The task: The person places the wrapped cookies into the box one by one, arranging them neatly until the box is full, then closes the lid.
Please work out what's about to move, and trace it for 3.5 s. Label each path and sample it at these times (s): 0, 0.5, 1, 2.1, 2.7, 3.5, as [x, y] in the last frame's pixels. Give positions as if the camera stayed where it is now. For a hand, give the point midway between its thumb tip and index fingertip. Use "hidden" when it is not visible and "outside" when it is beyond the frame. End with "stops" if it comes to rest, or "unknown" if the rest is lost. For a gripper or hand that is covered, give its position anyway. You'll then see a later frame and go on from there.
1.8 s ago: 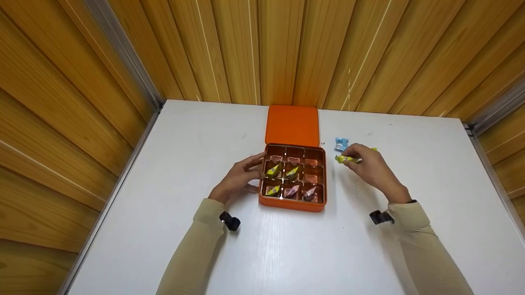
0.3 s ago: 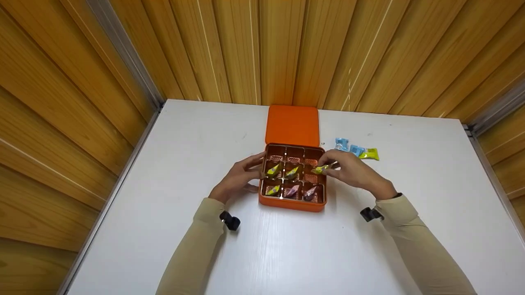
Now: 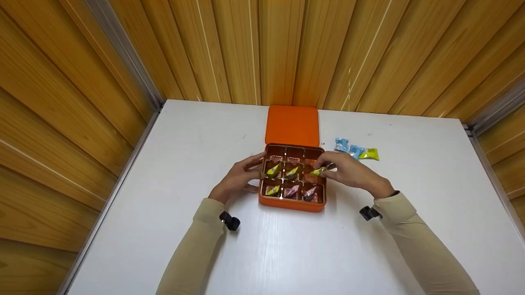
right hand: [323, 176] [321, 178] [318, 179] [317, 179] [320, 174] [337, 166]

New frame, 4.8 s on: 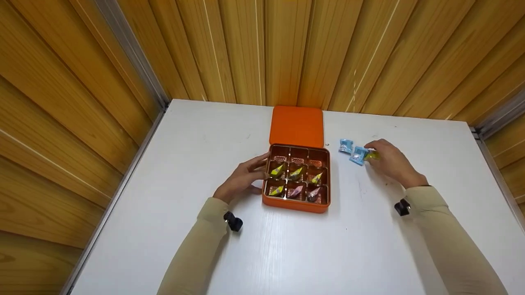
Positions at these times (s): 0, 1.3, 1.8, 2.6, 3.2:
yellow wrapped cookie: [372, 155] [373, 154] [373, 152] [373, 148] [355, 141]
right hand: [371, 157] [375, 159] [378, 156] [378, 152] [358, 145]

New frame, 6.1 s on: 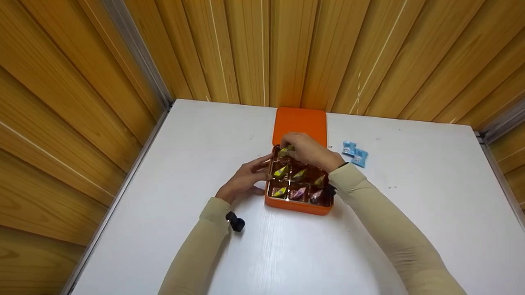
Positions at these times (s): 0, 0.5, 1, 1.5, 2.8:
right hand: [287, 153] [284, 154] [284, 156] [284, 157] [305, 152]

